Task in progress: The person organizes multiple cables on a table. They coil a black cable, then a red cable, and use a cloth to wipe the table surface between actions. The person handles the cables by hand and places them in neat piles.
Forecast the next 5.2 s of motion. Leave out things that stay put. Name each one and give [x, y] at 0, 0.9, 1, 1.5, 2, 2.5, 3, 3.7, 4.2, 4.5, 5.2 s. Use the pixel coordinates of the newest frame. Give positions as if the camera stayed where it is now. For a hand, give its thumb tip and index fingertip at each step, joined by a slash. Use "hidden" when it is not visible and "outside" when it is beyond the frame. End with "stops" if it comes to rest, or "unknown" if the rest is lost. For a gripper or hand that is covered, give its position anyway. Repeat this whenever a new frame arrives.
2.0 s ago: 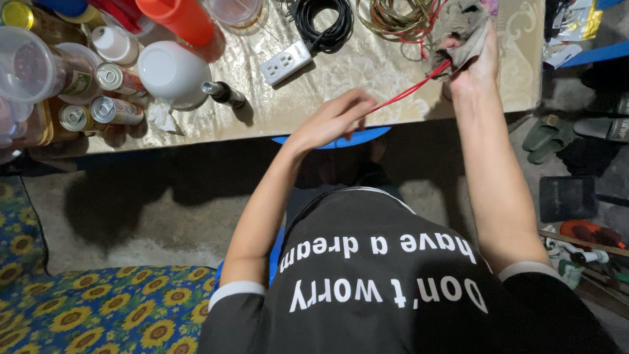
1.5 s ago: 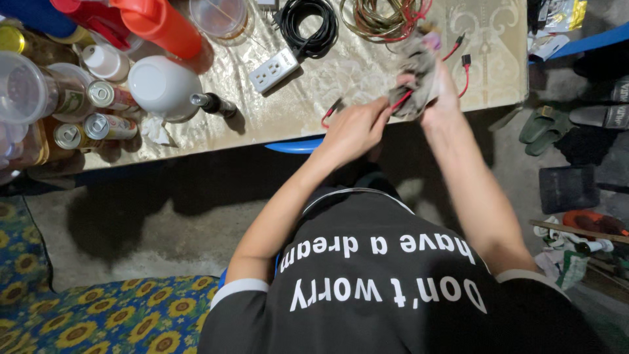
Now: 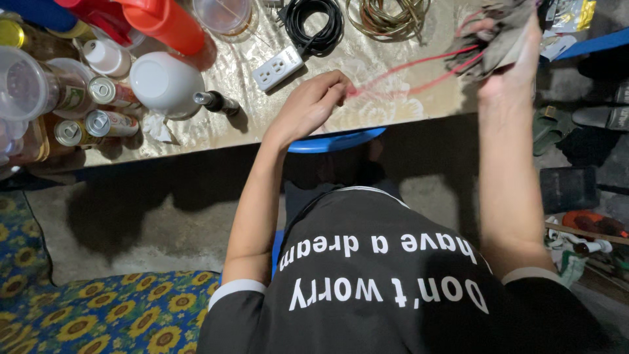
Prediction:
red cable with black plugs: [408, 74] [404, 66] [394, 85] [409, 102] [389, 69] [396, 110] [375, 101] [335, 135] [390, 113] [378, 93] [391, 119]
dirty grey cloth: [496, 39] [406, 115] [404, 96] [481, 57] [409, 120] [453, 63] [450, 60] [405, 100] [484, 56] [461, 77] [419, 82]
left hand: [346, 89]/[351, 94] [378, 76]/[376, 90] [383, 98]/[381, 102] [368, 126]/[363, 139] [376, 90]/[375, 96] [365, 129]/[361, 139] [342, 91]/[345, 64] [394, 125]/[387, 132] [372, 126]/[366, 143] [370, 102]/[371, 113] [380, 127]/[377, 135]
right hand: [532, 2]/[510, 8] [434, 95]/[407, 92] [428, 80]/[406, 76] [503, 30]/[489, 32] [431, 94]/[408, 92] [470, 38]/[459, 42] [472, 40]/[455, 44] [419, 75]/[408, 77] [502, 29]/[489, 30] [484, 60]/[464, 54] [435, 59]/[419, 72]

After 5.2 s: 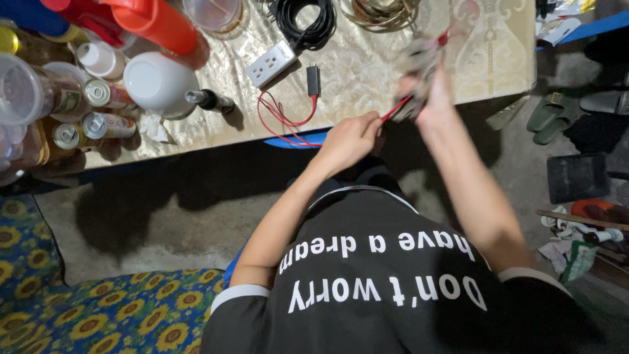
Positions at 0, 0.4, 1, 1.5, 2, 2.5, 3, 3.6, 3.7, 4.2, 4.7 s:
red cable with black plugs: [390, 114] [376, 108] [372, 84] [371, 107] [397, 98] [395, 90] [291, 127] [402, 105] [395, 93] [399, 92] [405, 118]
dirty grey cloth: [418, 75] [479, 48] [398, 100] [456, 57] [426, 60] [457, 55] [394, 86] [459, 55] [463, 63] [415, 103] [445, 60]
left hand: [378, 123]/[376, 131] [346, 124]/[343, 140] [361, 95]/[365, 105] [336, 125]/[338, 135] [391, 106]/[386, 108] [383, 95]/[382, 104] [386, 107]/[383, 106] [386, 113]/[385, 124] [382, 102]/[383, 112] [391, 97]/[388, 104] [394, 126]/[390, 136]
right hand: [434, 50]/[417, 64] [497, 20]/[482, 28] [423, 87]/[402, 82] [475, 34]/[458, 28] [449, 41]/[430, 41] [478, 38]/[454, 35] [417, 74]/[397, 73] [478, 25]/[465, 37] [478, 34]/[459, 39] [437, 98]/[411, 78] [463, 35]/[448, 40]

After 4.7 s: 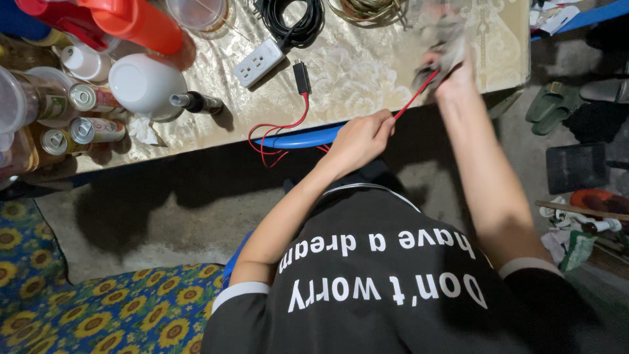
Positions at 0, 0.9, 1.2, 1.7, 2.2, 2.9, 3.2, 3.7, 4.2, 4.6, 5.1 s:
red cable with black plugs: [403, 110] [386, 86] [396, 108] [394, 104] [432, 41] [408, 75] [392, 84] [390, 80] [381, 79] [375, 81] [362, 84]
dirty grey cloth: [442, 49] [403, 99] [405, 73] [454, 46] [503, 54] [523, 29] [544, 34] stops
left hand: [390, 120]/[387, 130] [375, 95]/[374, 98] [389, 115]/[385, 115] [378, 112]/[376, 122] [429, 45]/[434, 47] [383, 27]/[381, 24] [335, 89]/[337, 69] [332, 82]/[334, 76] [367, 93]/[372, 96] [339, 63]/[354, 76] [333, 62]/[346, 68]
right hand: [461, 22]/[445, 27] [415, 78]/[396, 74] [418, 51]/[400, 57] [470, 24]/[458, 29] [503, 49]/[499, 50] [499, 50]/[508, 33] [547, 39]/[554, 29] [529, 46]/[537, 33] [378, 91]/[372, 65] [372, 116]/[364, 120] [370, 135]/[369, 125]

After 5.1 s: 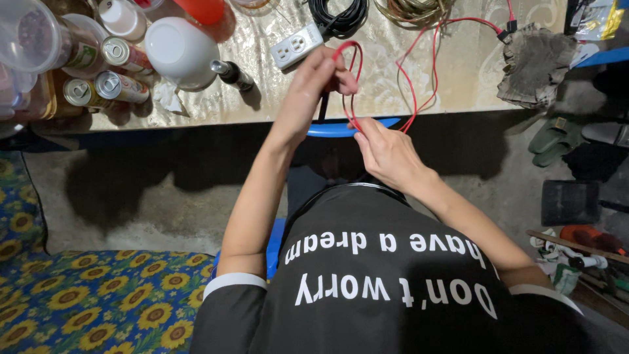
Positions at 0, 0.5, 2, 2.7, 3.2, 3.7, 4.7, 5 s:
red cable with black plugs: [356, 87] [379, 86] [370, 91] [376, 105] [341, 51] [367, 81] [382, 86] [346, 58]
left hand: [330, 59]/[342, 68] [361, 84]/[368, 97] [363, 83]/[362, 80] [365, 88]/[364, 110] [307, 47]/[328, 66] [360, 79]/[359, 77] [358, 78]/[366, 99] [317, 50]/[332, 72]
right hand: [356, 137]/[356, 128] [382, 88]/[388, 77] [364, 113]/[373, 99] [373, 86]/[388, 94] [365, 103]/[360, 99] [362, 103]/[376, 96] [400, 61]/[385, 75] [378, 89]/[371, 86]

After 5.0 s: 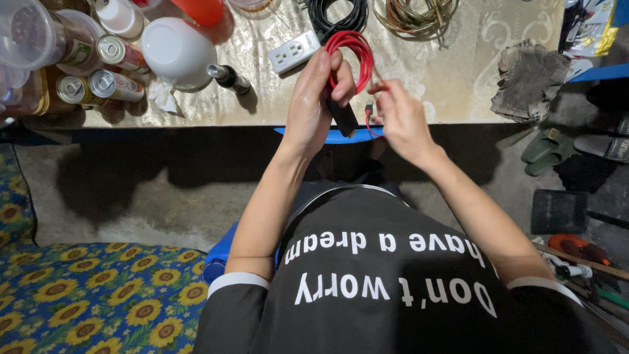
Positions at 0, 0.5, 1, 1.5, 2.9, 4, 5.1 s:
red cable with black plugs: [351, 61] [366, 73] [383, 106] [390, 110] [377, 103] [427, 81] [437, 48]
left hand: [324, 52]/[338, 74] [370, 83]/[363, 67] [385, 110]/[390, 114] [388, 103]/[385, 119] [374, 119]/[382, 102] [422, 83]/[431, 87] [432, 43]/[436, 54]
right hand: [382, 92]/[375, 89] [373, 119]/[377, 112] [391, 84]/[399, 83] [400, 76]/[402, 96] [379, 117]/[392, 94] [461, 57]/[451, 49] [507, 62]/[494, 57]

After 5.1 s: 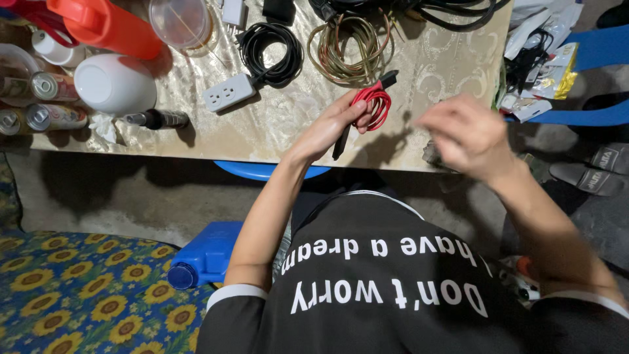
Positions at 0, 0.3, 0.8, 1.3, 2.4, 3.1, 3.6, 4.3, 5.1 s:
red cable with black plugs: [371, 104] [366, 120] [354, 134] [346, 142] [344, 141] [343, 135] [348, 151] [362, 157] [359, 158]
thin cable tie: [411, 124] [383, 145] [360, 155] [357, 156] hidden hidden hidden hidden hidden
left hand: [366, 100]/[372, 109] [359, 118]/[367, 123] [344, 131]/[353, 136] [335, 138]/[356, 134] [340, 141]/[359, 128] [344, 139]/[355, 122] [349, 149]/[363, 134] [353, 171]/[366, 148] [349, 166]/[358, 151]
right hand: [435, 123]/[422, 118] [409, 152]/[395, 141] [389, 164]/[373, 154] [383, 167]/[363, 157] [367, 154]/[347, 141] [363, 146]/[351, 132] [364, 159]/[357, 150] [374, 125]/[358, 117] [369, 136]/[362, 134]

